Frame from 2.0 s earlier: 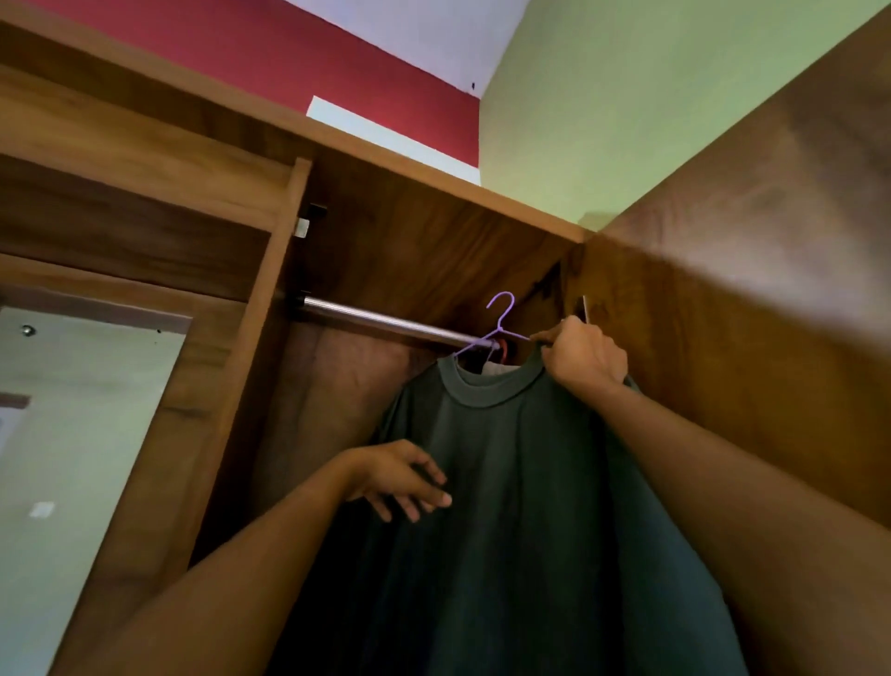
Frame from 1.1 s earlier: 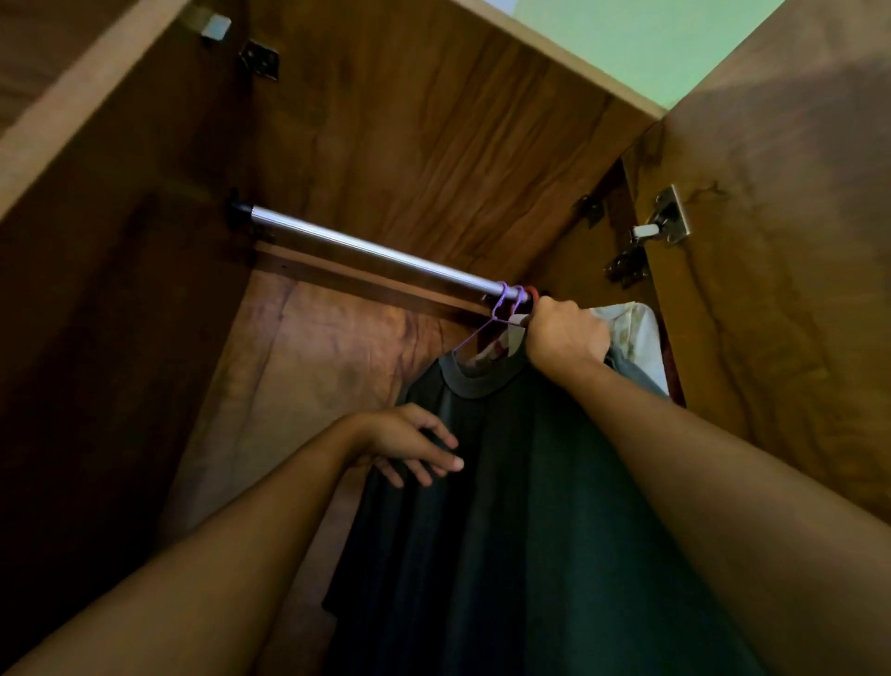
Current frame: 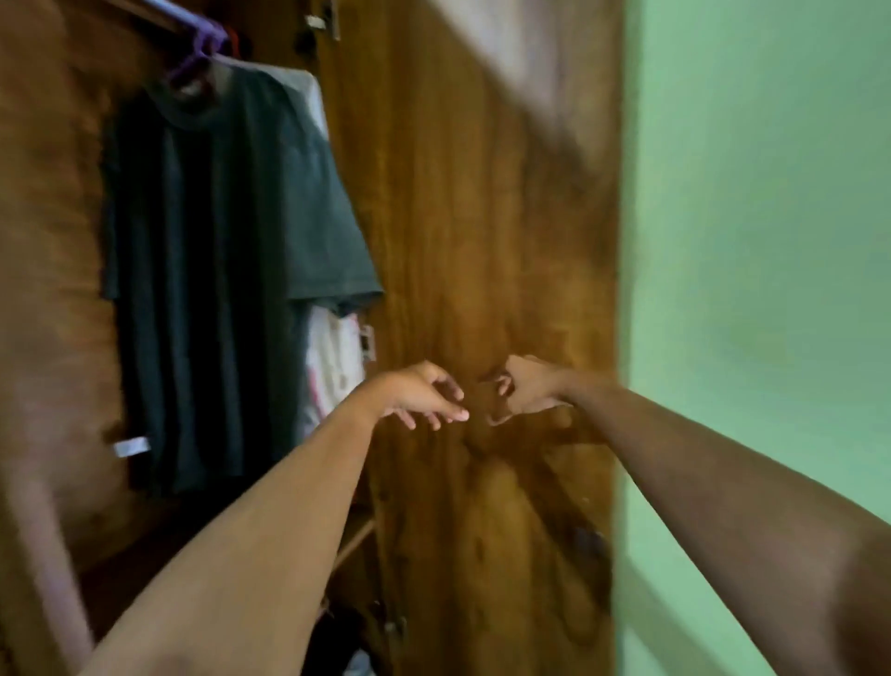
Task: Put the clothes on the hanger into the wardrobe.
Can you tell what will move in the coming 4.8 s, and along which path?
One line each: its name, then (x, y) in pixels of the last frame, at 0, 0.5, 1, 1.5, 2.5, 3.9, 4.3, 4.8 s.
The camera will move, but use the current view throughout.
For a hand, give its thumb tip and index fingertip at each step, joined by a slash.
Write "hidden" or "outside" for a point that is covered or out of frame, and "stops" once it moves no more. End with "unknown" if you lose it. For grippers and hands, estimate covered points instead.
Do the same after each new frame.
left hand: (490, 421)/(485, 407) outside unknown
right hand: (506, 431)/(506, 389) outside unknown

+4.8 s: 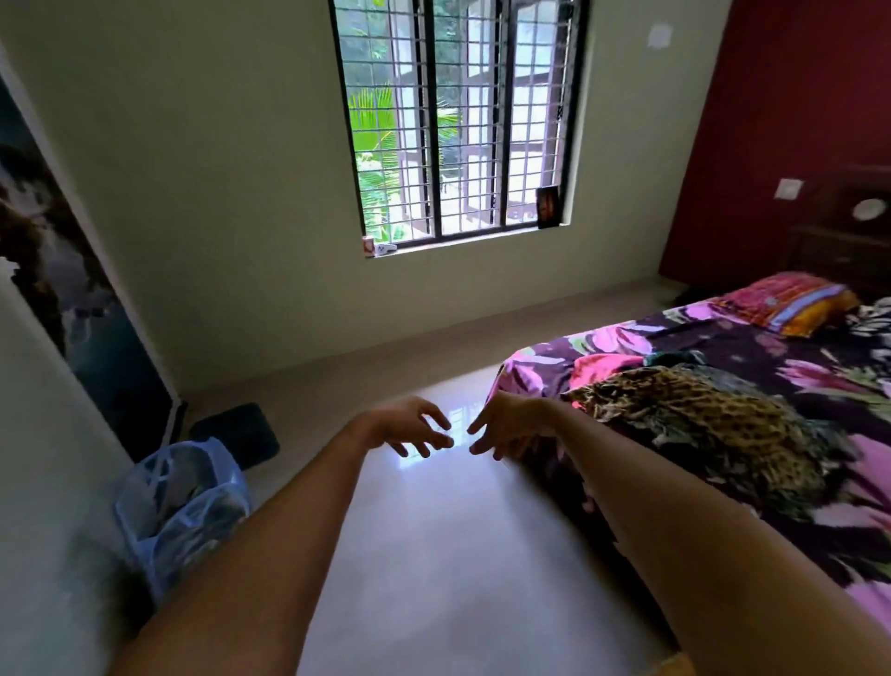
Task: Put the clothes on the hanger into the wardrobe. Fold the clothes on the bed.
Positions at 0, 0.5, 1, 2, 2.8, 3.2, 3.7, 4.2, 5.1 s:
mustard patterned garment: (696, 415) (696, 415) (696, 415) (696, 415) (689, 383) (708, 341) (722, 280) (721, 272) (736, 247)
left hand: (457, 437)/(452, 426) (520, 338)/(523, 335) (601, 317)/(608, 317) (690, 360)/(690, 363) (708, 373)/(703, 375) (729, 324)/(728, 329) (739, 259)/(739, 261) (740, 263)/(733, 269) (749, 261)/(746, 272)
right hand: (472, 448)/(471, 433) (544, 350)/(544, 346) (616, 325)/(625, 327) (713, 366)/(720, 372) (714, 379)/(712, 384) (739, 336)/(742, 345) (765, 301)/(770, 312) (761, 272)/(770, 277) (771, 251)/(788, 235)

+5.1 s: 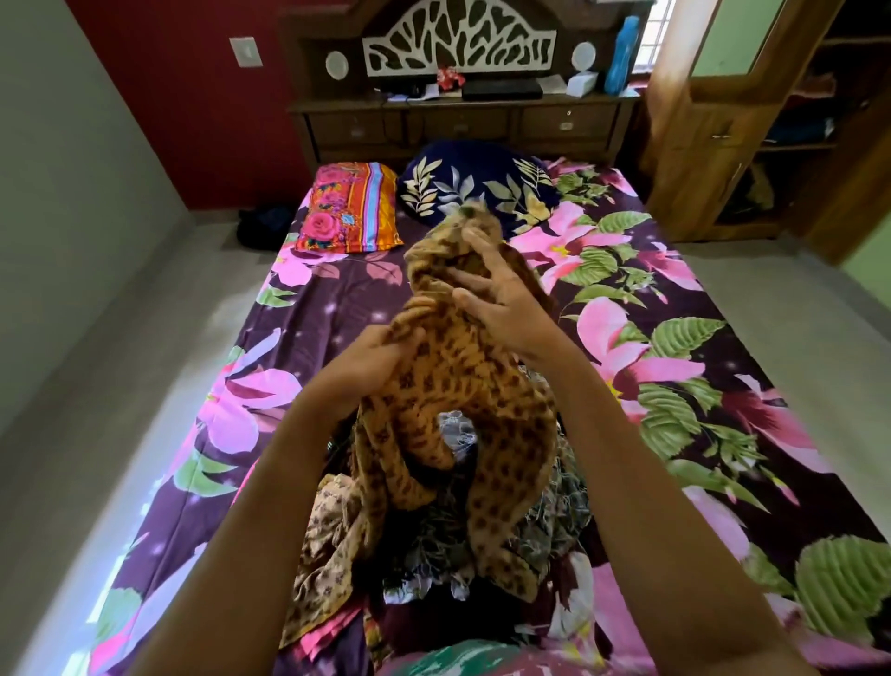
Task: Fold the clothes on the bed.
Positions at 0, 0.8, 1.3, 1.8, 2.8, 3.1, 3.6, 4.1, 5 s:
mustard patterned garment: (445, 390) (428, 361) (414, 387) (414, 376) (439, 350) (423, 309) (430, 325) (403, 301) (475, 340)
left hand: (424, 329)/(431, 350) (387, 189)/(432, 205) (338, 243)/(384, 275) (306, 205)/(335, 203) (312, 177)/(290, 178) outside/(285, 52) (430, 107)/(445, 147) (340, 40)/(363, 84) (481, 241)/(481, 226)
right hand: (450, 297)/(447, 244) (473, 393)/(466, 381) (508, 351)/(494, 348) (515, 273)/(507, 290) (582, 189)/(585, 203) (609, 94)/(588, 102) (455, 140)/(470, 116) (492, 209)/(490, 200) (520, 161)/(521, 128)

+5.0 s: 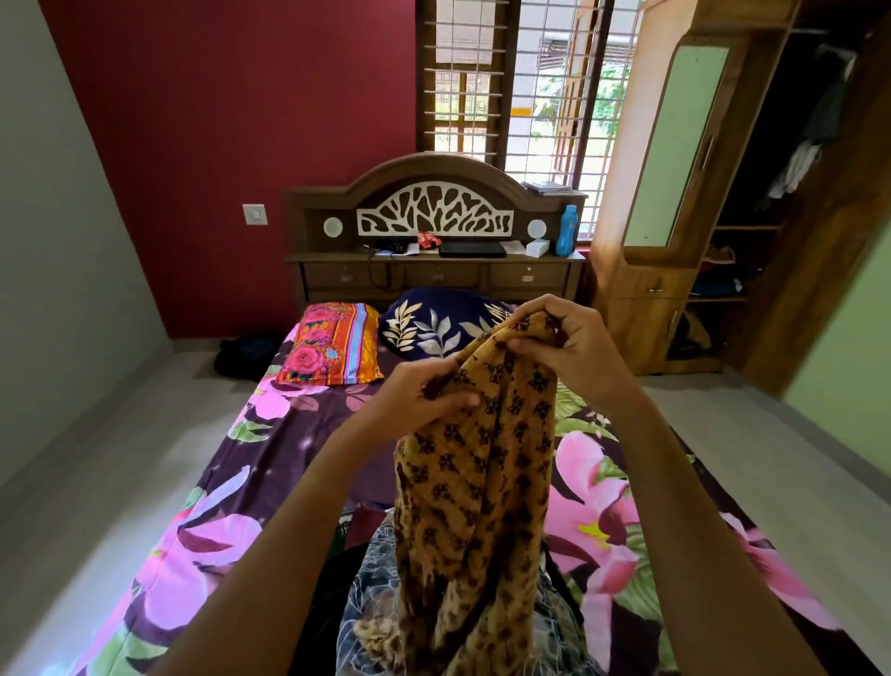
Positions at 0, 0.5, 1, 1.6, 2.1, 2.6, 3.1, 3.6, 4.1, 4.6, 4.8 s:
mustard patterned garment: (473, 502) (464, 480) (489, 436) (597, 464) (766, 491) (847, 489) (714, 425) (727, 434) (717, 582) (709, 661) (707, 663)
left hand: (474, 404)/(473, 390) (408, 325)/(423, 322) (427, 278)/(449, 273) (580, 301)/(599, 289) (755, 301)/(768, 288) (821, 346)/(852, 336) (703, 298)/(716, 300) (697, 430)/(694, 430) outside outside outside
right hand: (507, 344)/(507, 322) (568, 328)/(570, 300) (605, 283)/(615, 265) (825, 342)/(846, 322) outside outside (860, 326)/(853, 317) (838, 481)/(833, 474) outside outside outside

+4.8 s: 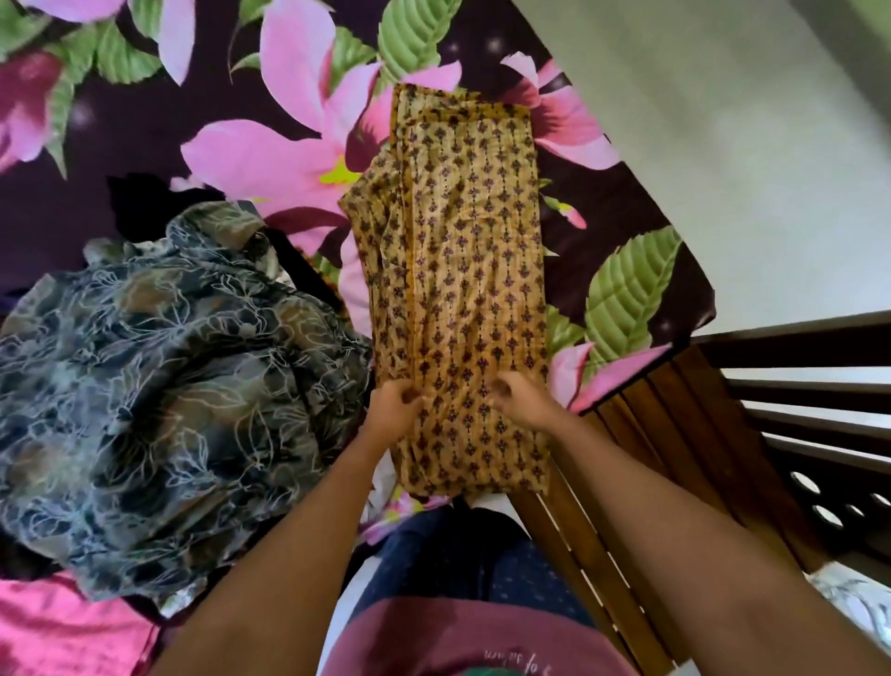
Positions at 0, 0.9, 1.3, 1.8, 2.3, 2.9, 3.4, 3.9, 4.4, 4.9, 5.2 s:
mustard patterned garment: (462, 293) (461, 277) (462, 274) (470, 287) (472, 293) (474, 307) (467, 267) (466, 233) (469, 236) (472, 325) (475, 300)
left hand: (418, 397)/(419, 395) (392, 212)/(379, 216) (473, 202)/(468, 184) (444, 347)/(462, 310) (459, 498)/(454, 461) (436, 494)/(445, 460) (420, 421)/(433, 418) (435, 340)/(441, 316) (422, 366)/(449, 327) (419, 413)/(419, 418) (432, 284)/(446, 274)
right hand: (495, 400)/(488, 385) (427, 238)/(422, 219) (488, 238)/(490, 228) (495, 321)/(490, 300) (500, 480)/(508, 456) (520, 506)/(500, 460) (521, 415)/(511, 412) (501, 340)/(493, 320) (518, 360)/(490, 324) (532, 421)/(502, 398) (522, 323)/(511, 303)

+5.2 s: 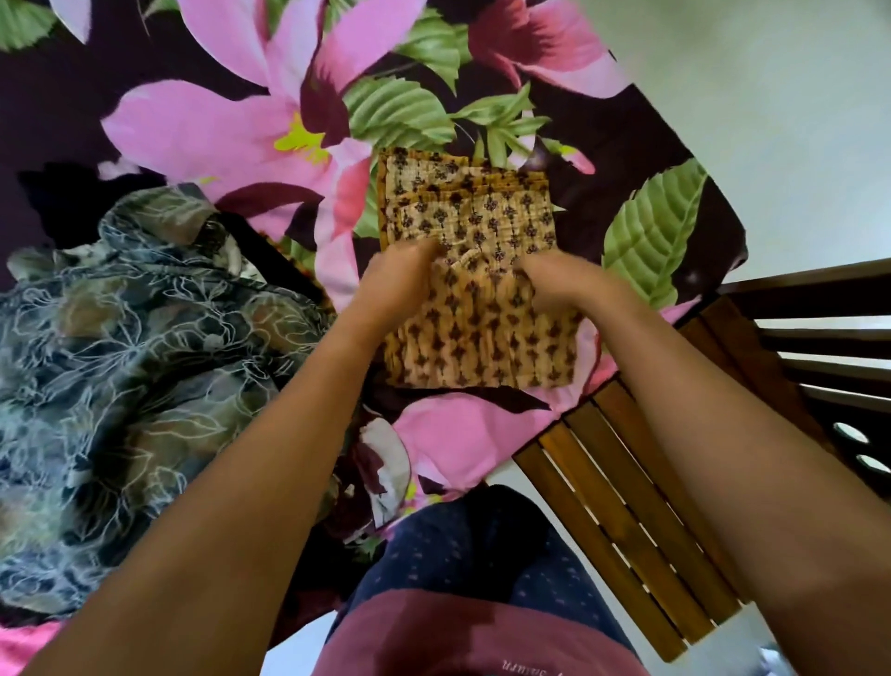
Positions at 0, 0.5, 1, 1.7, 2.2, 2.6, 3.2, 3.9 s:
mustard patterned garment: (476, 276) (472, 266) (471, 277) (478, 282) (475, 283) (445, 318) (514, 358) (719, 520)
left hand: (424, 265)/(439, 250) (446, 385)/(445, 314) (433, 383)/(441, 343) (430, 274)/(416, 257) (498, 314)/(414, 315) (456, 329)/(393, 302) (521, 378)/(483, 317) (732, 535)/(744, 457)
right hand: (534, 298)/(517, 275) (507, 380)/(496, 315) (545, 361)/(495, 335) (490, 260)/(485, 238) (462, 285)/(458, 210) (451, 325)/(446, 256) (513, 365)/(536, 300) (729, 517)/(785, 499)

